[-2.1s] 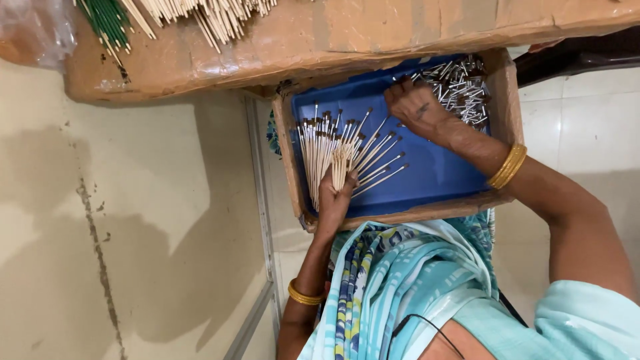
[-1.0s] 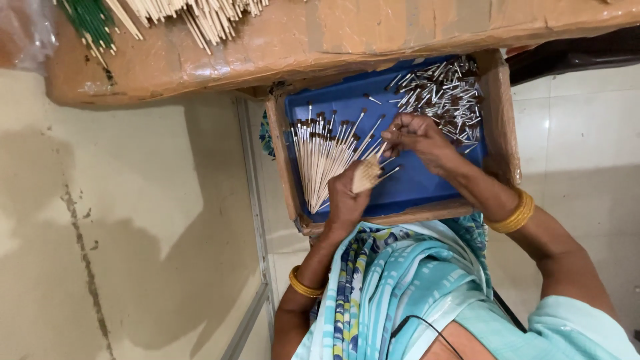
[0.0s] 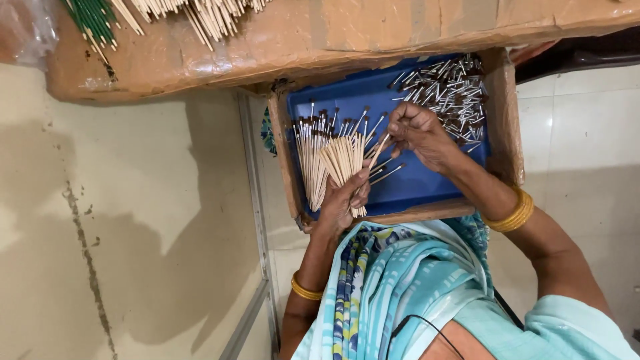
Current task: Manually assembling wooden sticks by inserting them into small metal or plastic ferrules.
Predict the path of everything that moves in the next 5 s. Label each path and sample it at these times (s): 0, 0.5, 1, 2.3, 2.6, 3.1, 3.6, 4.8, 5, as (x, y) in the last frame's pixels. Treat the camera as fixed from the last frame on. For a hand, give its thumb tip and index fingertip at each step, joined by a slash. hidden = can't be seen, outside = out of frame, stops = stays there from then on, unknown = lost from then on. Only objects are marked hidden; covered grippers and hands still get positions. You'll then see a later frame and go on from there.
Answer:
bundle of wooden sticks: (347, 170) (345, 180) (334, 173) (339, 170) (344, 169) (344, 164) (338, 166) (359, 177) (347, 175)
left hand: (364, 173)/(370, 161) (347, 186)/(345, 168) (356, 175)/(358, 160) (361, 174)/(359, 163) (367, 175)/(366, 164) (346, 174)/(339, 163) (361, 169)/(362, 158) (374, 177)/(376, 165) (365, 180)/(376, 174)
right hand: (393, 124)/(394, 127) (384, 106)/(386, 105) (380, 120)/(379, 119) (386, 118)/(385, 118) (392, 130)/(390, 132) (396, 115)/(390, 112) (400, 95)/(398, 94) (393, 137)/(394, 140) (394, 146)/(393, 144)

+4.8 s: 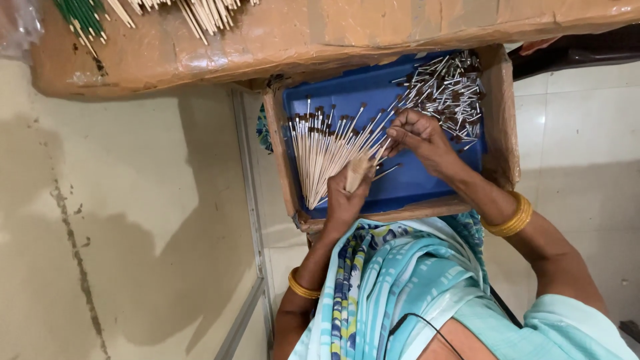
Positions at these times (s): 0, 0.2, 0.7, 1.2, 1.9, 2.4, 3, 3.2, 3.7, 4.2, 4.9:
bundle of wooden sticks: (357, 174) (345, 172) (355, 180) (330, 165) (358, 174) (338, 167) (343, 163) (346, 162) (371, 169) (350, 170) (339, 160)
left hand: (372, 174)/(374, 161) (363, 177)/(374, 170) (345, 184)/(347, 165) (349, 171)/(353, 169) (369, 181)/(369, 165) (349, 178)/(352, 174) (364, 165)/(370, 156) (367, 166)/(373, 157) (363, 176)/(369, 154) (347, 178)/(348, 161) (351, 168)/(356, 162)
right hand: (391, 133)/(392, 136) (393, 142)/(391, 141) (383, 130)/(381, 128) (387, 83)/(390, 80) (386, 135)/(387, 140) (396, 115)/(396, 107) (401, 118)/(399, 119) (401, 123)/(403, 125) (394, 135)/(390, 133) (378, 139)/(369, 112) (408, 99)/(404, 92)

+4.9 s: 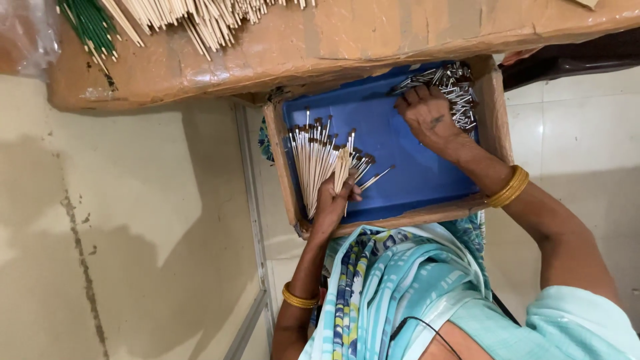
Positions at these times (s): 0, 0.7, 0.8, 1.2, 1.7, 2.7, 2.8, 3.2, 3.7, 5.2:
bundle of wooden sticks: (341, 170) (350, 161) (352, 163) (358, 171) (350, 181) (340, 172) (344, 172) (371, 185) (336, 173) (340, 172)
metal ferrule with bristles: hidden (401, 123) (402, 132) (401, 148) (391, 157) hidden hidden hidden hidden hidden
single wooden stick: hidden (380, 149) (385, 151) (391, 161) (383, 169) hidden hidden hidden hidden hidden
left hand: (352, 178)/(358, 172) (370, 166)/(375, 152) (372, 168)/(378, 157) (383, 177)/(384, 167) (373, 185)/(376, 177) (359, 176)/(363, 165) (362, 176)/(369, 166) (365, 189)/(369, 174) (353, 178)/(352, 175) (354, 175)/(362, 163)
right hand: (406, 112)/(403, 105) (409, 114)/(403, 116) (410, 120)/(406, 124) (404, 138)/(406, 141) (393, 153)/(397, 154) (393, 128)/(392, 130) (395, 131)/(395, 133) (388, 147)/(389, 151) (398, 105)/(396, 101) (387, 112)/(388, 108)

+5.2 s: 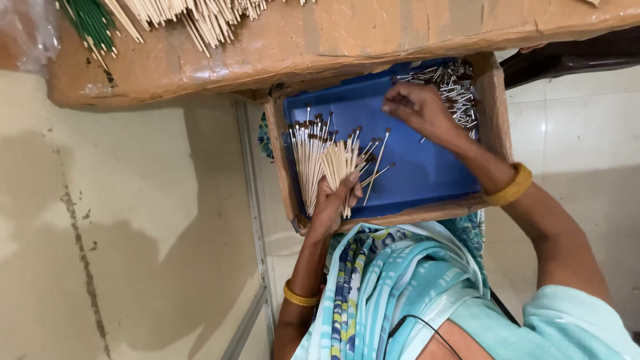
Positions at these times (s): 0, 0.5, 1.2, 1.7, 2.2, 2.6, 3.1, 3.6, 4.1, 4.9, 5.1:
bundle of wooden sticks: (340, 170) (344, 172) (333, 171) (351, 171) (349, 172) (351, 173) (348, 171) (340, 175) (347, 165) (372, 183) (347, 180)
left hand: (354, 173)/(362, 161) (369, 179)/(373, 169) (345, 178)/(344, 169) (371, 173)/(381, 168) (372, 179)/(376, 169) (373, 180)/(375, 176) (376, 178)/(377, 177) (339, 185)/(335, 160) (370, 169)/(381, 160) (363, 191)/(370, 166) (351, 184)/(350, 170)
right hand: (387, 109)/(389, 106) (391, 137)/(393, 138) (403, 110)/(405, 102) (397, 127)/(396, 127) (401, 136)/(400, 137) (406, 140)/(407, 143) (397, 145)/(399, 149) (416, 104)/(412, 97) (408, 117)/(403, 121) (391, 143)/(390, 146) (401, 110)/(393, 96)

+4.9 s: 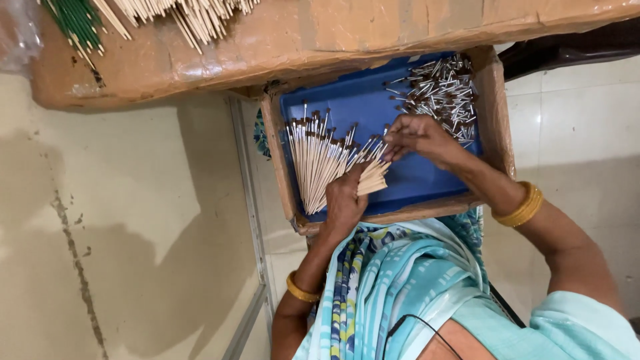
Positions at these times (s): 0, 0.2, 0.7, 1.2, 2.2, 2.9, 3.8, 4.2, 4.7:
bundle of wooden sticks: (371, 178) (345, 175) (340, 165) (344, 164) (345, 167) (351, 177) (341, 161) (342, 159) (349, 164)
left hand: (362, 186)/(368, 160) (349, 179)/(348, 165) (357, 170)/(359, 170) (369, 169)/(374, 161) (365, 172)/(376, 159) (344, 181)/(343, 167) (358, 170)/(363, 160) (363, 172)/(362, 165) (340, 179)/(338, 162)
right hand: (390, 137)/(389, 140) (399, 103)/(391, 88) (390, 108)/(389, 108) (388, 135)/(389, 135) (392, 121)/(391, 122) (396, 124)/(391, 123) (387, 124)/(386, 125) (389, 129)/(391, 130) (412, 99)/(411, 94)

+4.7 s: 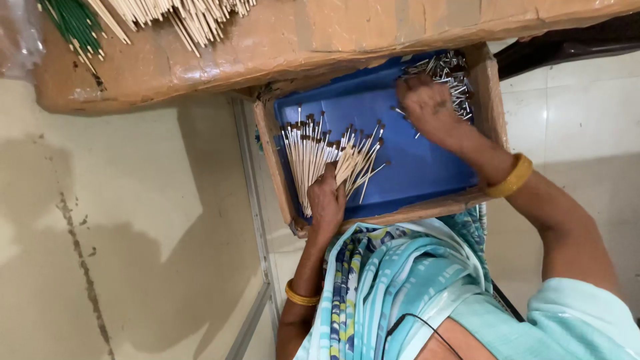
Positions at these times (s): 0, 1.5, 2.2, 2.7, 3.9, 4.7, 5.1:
bundle of wooden sticks: (347, 165) (341, 163) (329, 171) (338, 169) (332, 171) (363, 177) (326, 181)
left hand: (339, 181)/(336, 164) (368, 166)/(372, 160) (338, 177)/(345, 174) (363, 173)/(372, 164) (347, 178)/(351, 179) (359, 189)/(362, 169) (336, 187)/(343, 182)
right hand: (409, 98)/(408, 93) (392, 136)/(393, 136) (390, 94)/(390, 87) (390, 122)/(388, 126) (395, 98)/(398, 92) (383, 141)/(389, 143) (389, 100)/(383, 90)

